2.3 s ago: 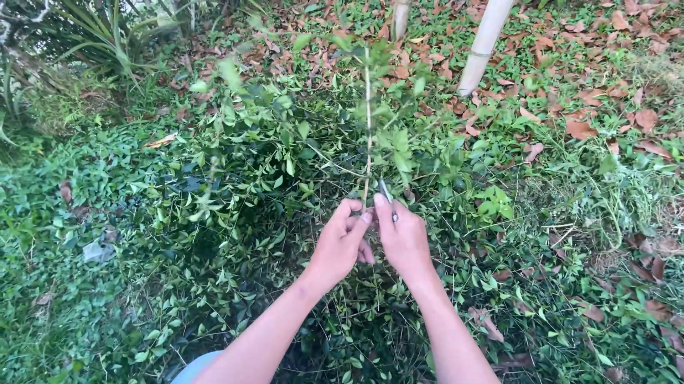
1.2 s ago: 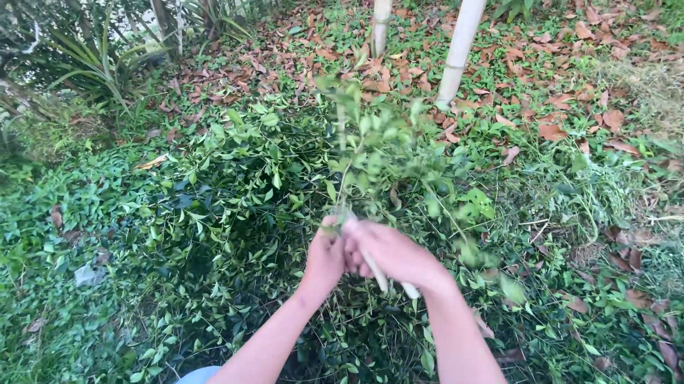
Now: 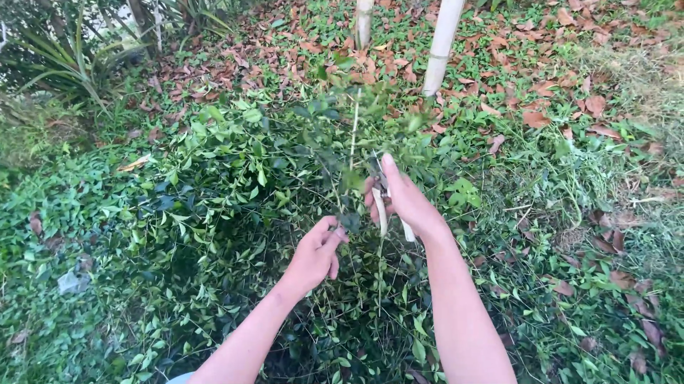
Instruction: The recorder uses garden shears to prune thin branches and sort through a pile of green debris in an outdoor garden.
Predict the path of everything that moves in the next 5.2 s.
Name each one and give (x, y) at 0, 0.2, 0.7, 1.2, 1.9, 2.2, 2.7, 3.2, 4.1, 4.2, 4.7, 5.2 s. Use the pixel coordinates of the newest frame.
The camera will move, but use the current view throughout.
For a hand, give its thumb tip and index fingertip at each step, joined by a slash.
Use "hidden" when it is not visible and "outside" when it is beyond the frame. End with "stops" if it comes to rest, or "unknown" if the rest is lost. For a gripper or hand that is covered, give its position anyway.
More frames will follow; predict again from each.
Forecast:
white-handled pruning shears: (382, 188) (382, 183) (404, 165) (436, 188) (471, 217) (539, 217) (534, 221) (519, 210) outside outside (375, 254) (360, 247)
straight thin branch: (352, 160) (358, 165) (380, 182) (341, 210) (433, 182) (483, 207) (481, 212) (475, 219) outside hidden hidden hidden
left hand: (340, 232)/(345, 230) (343, 237)/(351, 234) (342, 248)/(351, 238) (282, 239)/(285, 234) (432, 226)/(431, 227) (466, 252)/(464, 253) (457, 255)/(457, 255) (449, 262)/(449, 261) (499, 347)/(503, 333) (486, 346)/(488, 337) (330, 247)/(330, 244) (256, 274)/(262, 270)
right hand: (388, 161)/(367, 194) (391, 157)/(376, 194) (407, 158)/(406, 186) (428, 164)/(431, 196) (451, 211)/(448, 209) (524, 205)/(517, 220) (526, 204)/(505, 225) (520, 195)/(499, 220) outside outside (365, 265)/(369, 242) (356, 266)/(358, 240)

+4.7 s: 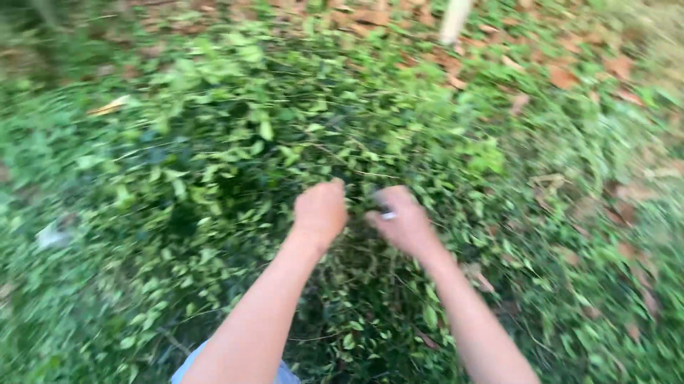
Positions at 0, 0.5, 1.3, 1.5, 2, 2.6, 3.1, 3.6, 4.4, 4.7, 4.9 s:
white-handled pruning shears: (385, 209) (366, 200) (328, 162) (380, 154) (551, 184) outside (376, 172) (377, 196) (374, 233) stops
forked twiggy branch: hidden hidden (319, 190) (312, 149) (407, 177) (298, 18) (345, 137) (347, 147) (348, 153) (357, 154) (362, 152)
left hand: (335, 201)/(335, 197) (255, 225)/(261, 221) (279, 189)/(280, 179) (262, 150)/(263, 140) (368, 201)/(362, 179) (290, 88)/(314, 84) (333, 173)/(338, 154) (316, 161)/(323, 168) (345, 175)/(357, 189) (349, 182)/(363, 191) (355, 183)/(366, 191)
right hand: (373, 221)/(379, 197) (361, 220)/(364, 193) (321, 177)/(327, 172) (365, 175)/(365, 170) (516, 202)/(503, 180) (625, 134)/(613, 124) (356, 187)/(354, 173) (363, 203)/(363, 187) (345, 250)/(336, 231) (355, 246)/(356, 239) (350, 246)/(353, 235)

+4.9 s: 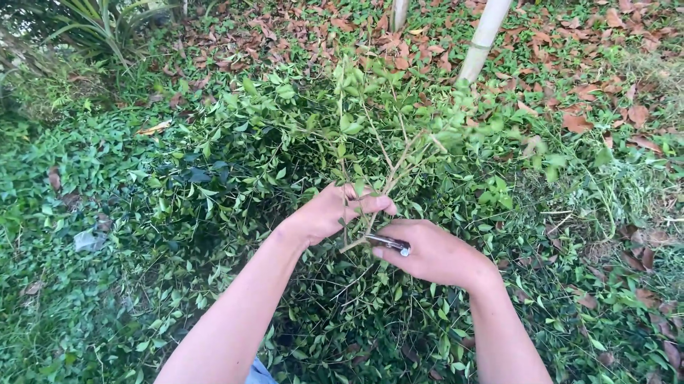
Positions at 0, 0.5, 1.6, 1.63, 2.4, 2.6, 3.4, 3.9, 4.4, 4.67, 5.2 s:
white-handled pruning shears: (393, 244) (397, 247) (384, 240) (382, 239) (385, 227) (383, 217) (392, 195) (394, 198) (395, 212) (406, 185) (546, 123)
forked twiggy branch: (390, 176) (389, 176) (382, 176) (382, 176) (364, 154) (360, 152) (381, 159) (359, 144) (331, 143) (337, 152) (493, 91)
left hand: (383, 200)/(391, 209) (386, 209)/(392, 216) (377, 206)/(379, 209) (376, 205)/(379, 206) (367, 181)/(370, 194) (365, 179)/(369, 192) (367, 200)/(374, 211) (349, 187)/(359, 194) (324, 179)/(337, 156) (337, 180)/(340, 171) (284, 195)/(287, 194)
right hand: (376, 253)/(378, 246) (381, 257)/(384, 251) (369, 258)/(386, 243) (368, 256)/(383, 240) (382, 232)/(395, 210) (386, 227)/(390, 208) (384, 210)/(381, 209) (394, 209)/(385, 200) (388, 230)/(388, 208) (382, 195)/(380, 190) (498, 127)/(514, 117)

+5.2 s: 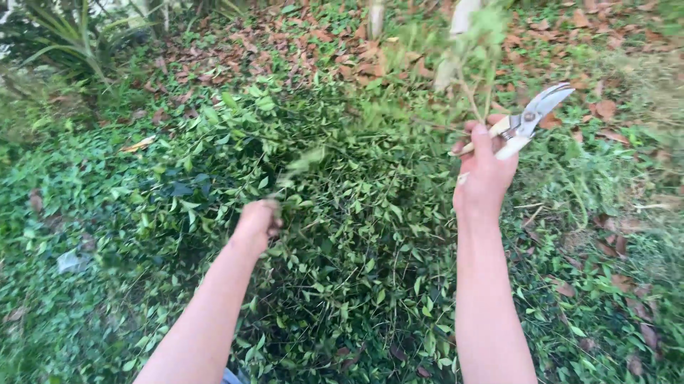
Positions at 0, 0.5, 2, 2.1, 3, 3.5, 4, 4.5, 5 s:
white-handled pruning shears: (522, 125) (397, 180) (388, 196) (392, 193) (409, 186) (365, 216) (371, 216) (382, 207) (476, 193)
forked twiggy branch: (470, 96) (343, 151) (337, 160) (336, 160) (327, 158) (318, 152) (326, 157) (328, 165) (297, 163)
left hand: (275, 205)/(277, 204) (333, 153)/(337, 145) (343, 166)/(346, 165) (348, 170)/(350, 168) (343, 172)/(344, 173) (321, 156)/(332, 150) (331, 161)/(341, 151) (340, 165)/(349, 154) (301, 159)/(310, 151)
right hand: (477, 130)/(492, 121) (366, 184)/(376, 173) (375, 205)/(377, 197) (377, 202)/(377, 194) (395, 191)/(392, 199) (356, 225)/(360, 228) (359, 224)/(361, 223) (371, 210)/(373, 217) (453, 197)/(455, 195)

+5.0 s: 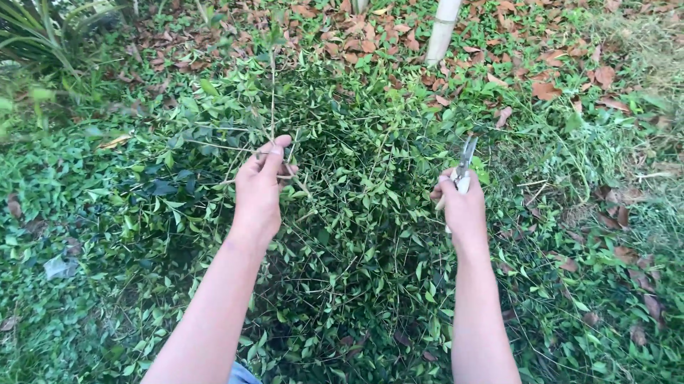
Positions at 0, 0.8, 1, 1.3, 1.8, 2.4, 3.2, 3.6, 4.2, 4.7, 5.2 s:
white-handled pruning shears: (463, 173) (379, 194) (368, 192) (384, 178) (370, 179) (399, 184) (401, 178) (364, 186) (373, 187) (392, 189) (382, 175)
forked twiggy branch: (274, 153) (342, 174) (347, 175) (344, 185) (342, 175) (360, 167) (322, 165) (335, 172) (344, 185) (320, 170) (340, 178)
left hand: (278, 148)/(288, 139) (335, 186)/(341, 181) (336, 196)/(339, 185) (330, 196)/(332, 191) (332, 201)/(334, 188) (331, 195)/(348, 159) (315, 176)/(324, 171) (333, 182)/(342, 176) (339, 192)/(345, 188) (315, 177)/(320, 172) (334, 185)/(339, 175)
right hand: (440, 178)/(441, 176) (375, 207)/(383, 191) (365, 205)/(376, 189) (368, 187)/(381, 187) (364, 184)/(381, 180) (387, 191)/(402, 192) (384, 189)/(383, 192) (355, 191)/(365, 186) (361, 193)/(366, 193) (382, 194)/(391, 180) (370, 179)/(384, 160)

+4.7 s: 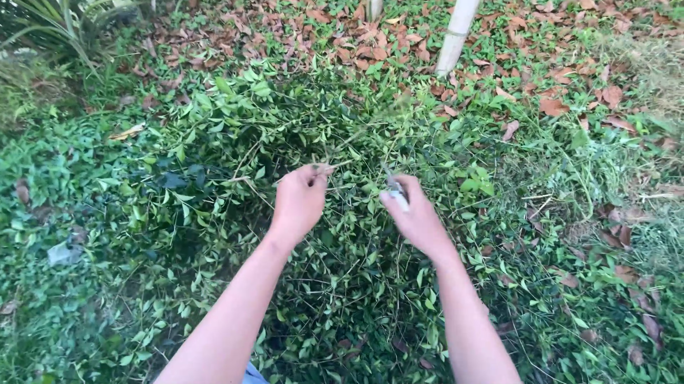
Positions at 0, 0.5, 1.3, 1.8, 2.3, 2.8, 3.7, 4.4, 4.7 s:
white-handled pruning shears: (395, 190) (386, 175) (392, 188) (651, 320) outside (320, 258) (418, 141) (277, 179) (337, 43)
forked twiggy branch: (326, 169) (346, 177) (343, 170) (634, 266) hidden hidden hidden hidden hidden
long leafy branch: hidden hidden hidden hidden hidden hidden (367, 164) (231, 199) (284, 90)
left hand: (320, 175)/(325, 170) (339, 183)/(345, 174) (338, 165)/(335, 159) (426, 217)/(431, 216) (455, 261)/(459, 260) (185, 168)/(191, 165) (202, 208)/(185, 220) (44, 156)/(1, 159) (138, 193)/(124, 182)
right hand: (385, 195)/(395, 181) (375, 178)/(389, 160) (374, 197)/(376, 187) (618, 298)/(628, 298) outside (315, 261)/(321, 245) (410, 158)/(422, 144) (295, 173)/(287, 170) (342, 69)/(343, 43)

